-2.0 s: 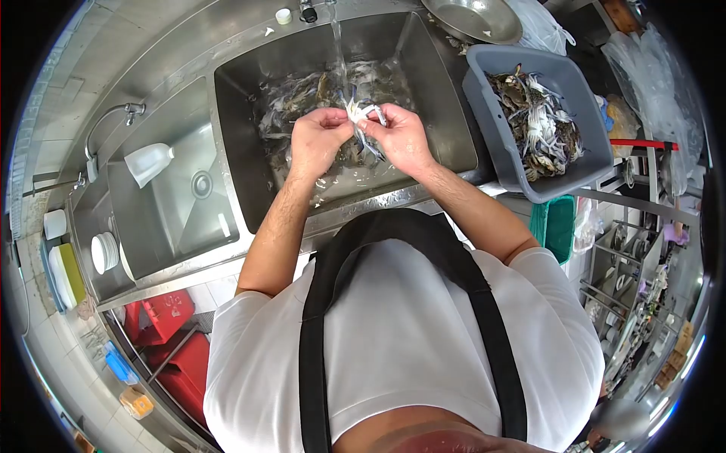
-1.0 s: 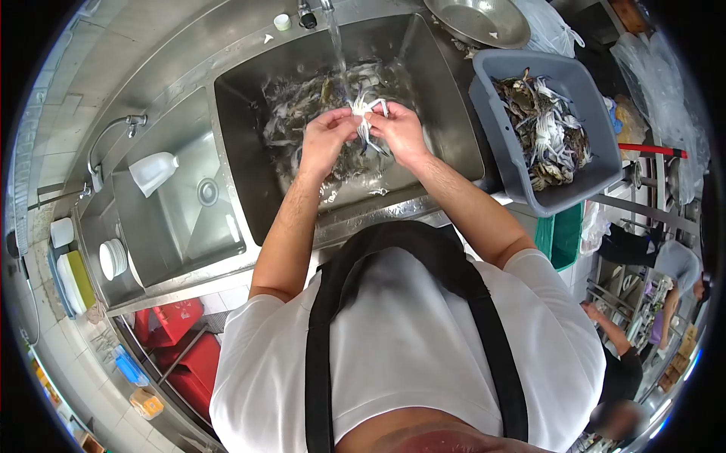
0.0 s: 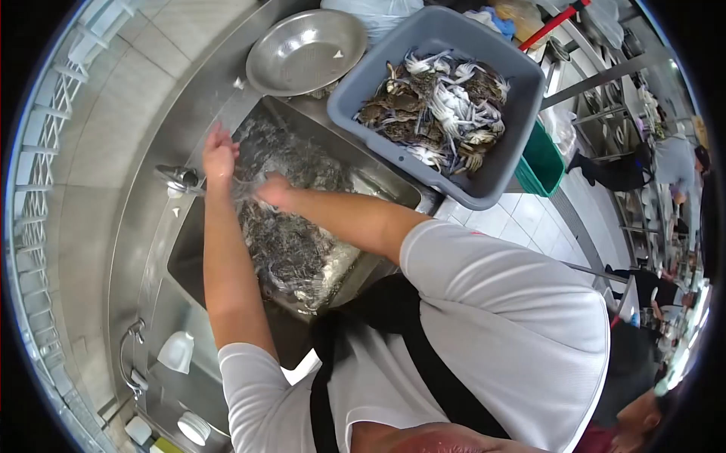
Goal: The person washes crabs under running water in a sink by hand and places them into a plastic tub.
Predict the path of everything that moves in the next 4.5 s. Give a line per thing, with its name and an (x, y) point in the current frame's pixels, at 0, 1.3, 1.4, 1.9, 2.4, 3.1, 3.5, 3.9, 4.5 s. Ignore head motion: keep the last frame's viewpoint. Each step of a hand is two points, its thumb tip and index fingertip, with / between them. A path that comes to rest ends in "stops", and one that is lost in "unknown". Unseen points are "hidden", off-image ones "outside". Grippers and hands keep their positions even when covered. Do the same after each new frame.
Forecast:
white-bellied crab with blue legs: (256, 190) (382, 135) (361, 160) hidden hidden hidden hidden hidden hidden
white-bellied crab with red-tipped claw: hidden hidden hidden (290, 257) (282, 244) (278, 237) (278, 230) (284, 225) (285, 223)
left hand: (230, 136)/(224, 125) (323, 279)/(325, 279) (320, 275)/(320, 274) (293, 266)/(288, 267) (290, 260)/(292, 257) (281, 252)/(281, 246) (281, 242)/(280, 236) (285, 238)/(286, 234) (282, 238)/(285, 232)
right hand: (255, 197)/(260, 184) (385, 132)/(383, 113) (343, 160)/(337, 148) (298, 239)/(303, 253) (286, 227)/(284, 220) (288, 241)/(285, 234) (288, 236)/(284, 228) unknown

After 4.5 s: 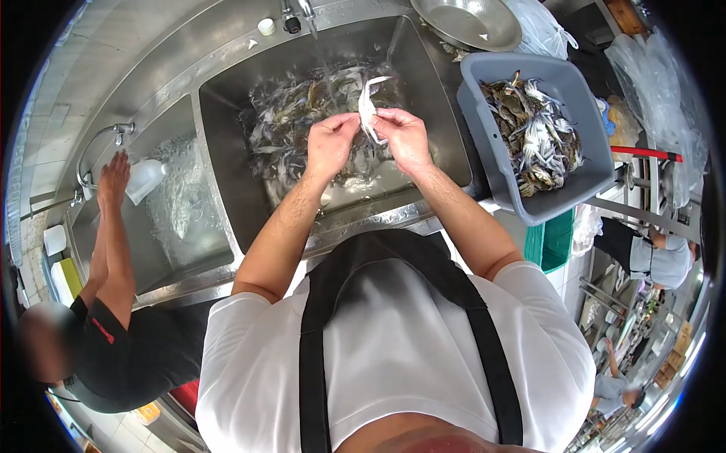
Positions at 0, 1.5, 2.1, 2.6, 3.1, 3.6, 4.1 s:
white-bellied crab with red-tipped claw: (368, 110) (381, 110) (382, 109) (377, 114) (404, 100) (384, 100) (316, 56)
left hand: (355, 120)/(358, 118) (368, 114)/(372, 111) (374, 116)/(373, 115) (356, 107)/(357, 104) (375, 84)/(377, 84) (422, 51)/(425, 50) (324, 39)/(323, 39)
right hand: (372, 119)/(372, 112) (389, 115)/(387, 107) (388, 117)/(387, 109) (383, 115)/(379, 107) (397, 102)/(398, 95) (374, 104)/(373, 100) (307, 54)/(308, 53)

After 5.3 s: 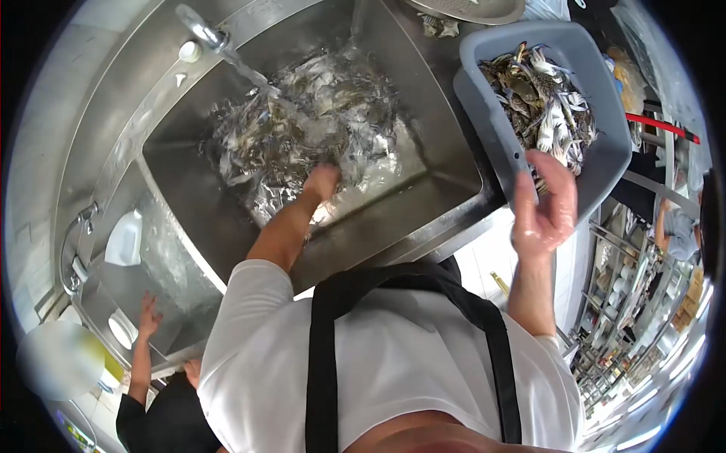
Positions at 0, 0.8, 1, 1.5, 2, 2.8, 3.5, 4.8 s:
white-bellied crab with blue claws: hidden (312, 171) (315, 154) (319, 163) (324, 160) (337, 157) (355, 133) (556, 139)
left hand: (333, 180)/(335, 175) (255, 222)/(241, 206) (301, 226)/(297, 217) (300, 212)/(302, 197) (310, 226)/(307, 208) (323, 206)/(323, 196) outside (282, 115)/(273, 108)
right hand: (522, 174)/(536, 158) (333, 189)/(322, 185) (341, 190)/(343, 179) (340, 215)/(326, 197) (338, 225)/(326, 208) (341, 209)/(337, 198) (350, 122)/(354, 121) (589, 122)/(613, 103)

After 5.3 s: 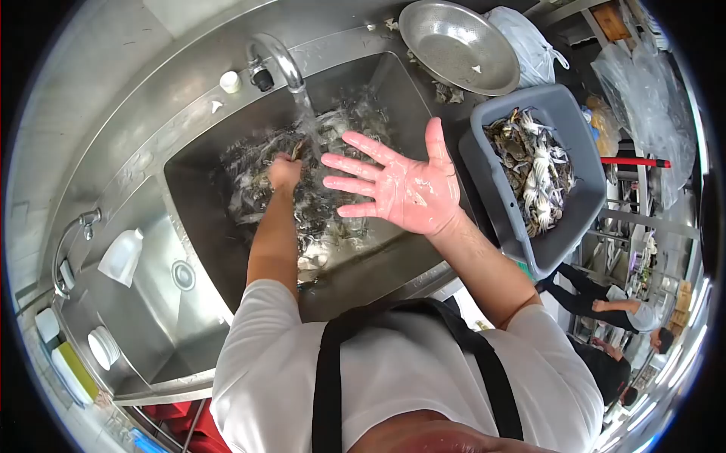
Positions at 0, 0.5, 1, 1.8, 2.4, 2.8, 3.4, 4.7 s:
small olive and cream crab: hidden (294, 173) (328, 147) (320, 129) (326, 126) (324, 128) (326, 130) (330, 136)
left hand: (296, 161)/(289, 159) (302, 185)/(296, 183) (313, 157)/(316, 143) (313, 139)/(305, 136) stops
right hand: (441, 118)/(345, 136) (291, 110)/(288, 112) (332, 128)/(325, 147) (323, 136)/(323, 126) (329, 134)/(329, 122) (328, 137)/(328, 129) (329, 138)/(329, 131) (334, 138)/(336, 132)

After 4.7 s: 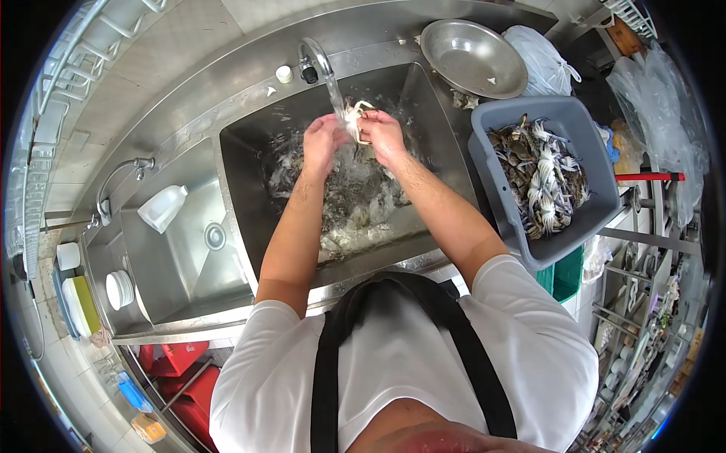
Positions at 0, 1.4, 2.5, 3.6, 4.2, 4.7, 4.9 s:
small olive and cream crab: (354, 119) (541, 170) hidden hidden hidden hidden hidden
large crab with long blue claws: hidden hidden (337, 176) (363, 176) (357, 156) (366, 167) (366, 168)
left hand: (339, 121)/(339, 118) (330, 224)/(328, 209) (346, 190)/(345, 176) (352, 191)/(362, 157) (361, 175)/(342, 156) (356, 185)/(352, 176) (348, 181)/(345, 175)
right hand: (357, 120)/(359, 117) (543, 180)/(570, 164) (367, 184)/(356, 201) (364, 142)/(348, 156) (369, 171)/(359, 168) (372, 178)/(362, 177) (371, 179)/(362, 178)

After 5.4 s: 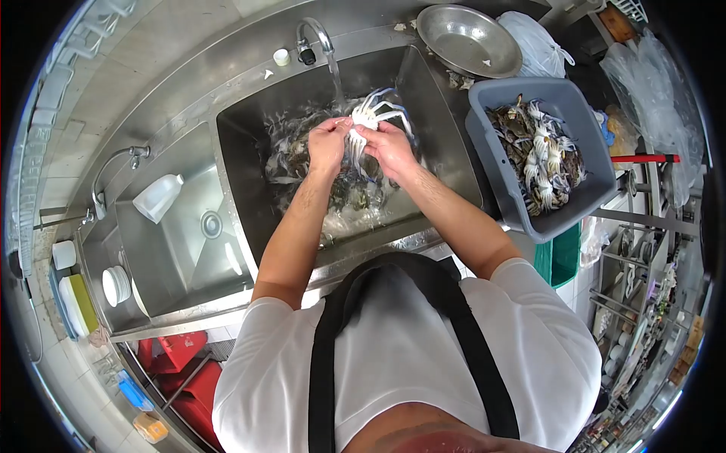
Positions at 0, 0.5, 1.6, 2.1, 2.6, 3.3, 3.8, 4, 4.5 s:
large crab with long blue claws: (365, 120) (390, 95) (384, 86) (516, 131) hidden hidden hidden hidden hidden
small white-bellied crab: hidden hidden hidden hidden (332, 141) (508, 113) (509, 137) hidden hidden
left hand: (351, 121)/(352, 120) (360, 92)/(358, 102) (299, 186)/(297, 181) (299, 169)/(299, 168) (335, 153)/(328, 144) (336, 181)/(338, 179) (311, 183)/(309, 185) (298, 181)/(295, 177) (307, 170)/(303, 157)
right hand: (360, 127)/(357, 123) (385, 102)/(385, 100) (389, 101)/(387, 72) (533, 130)/(545, 115) (342, 141)/(339, 135) (503, 128)/(511, 116) (497, 160)/(506, 142) (462, 154)/(462, 141) (358, 174)/(355, 171)

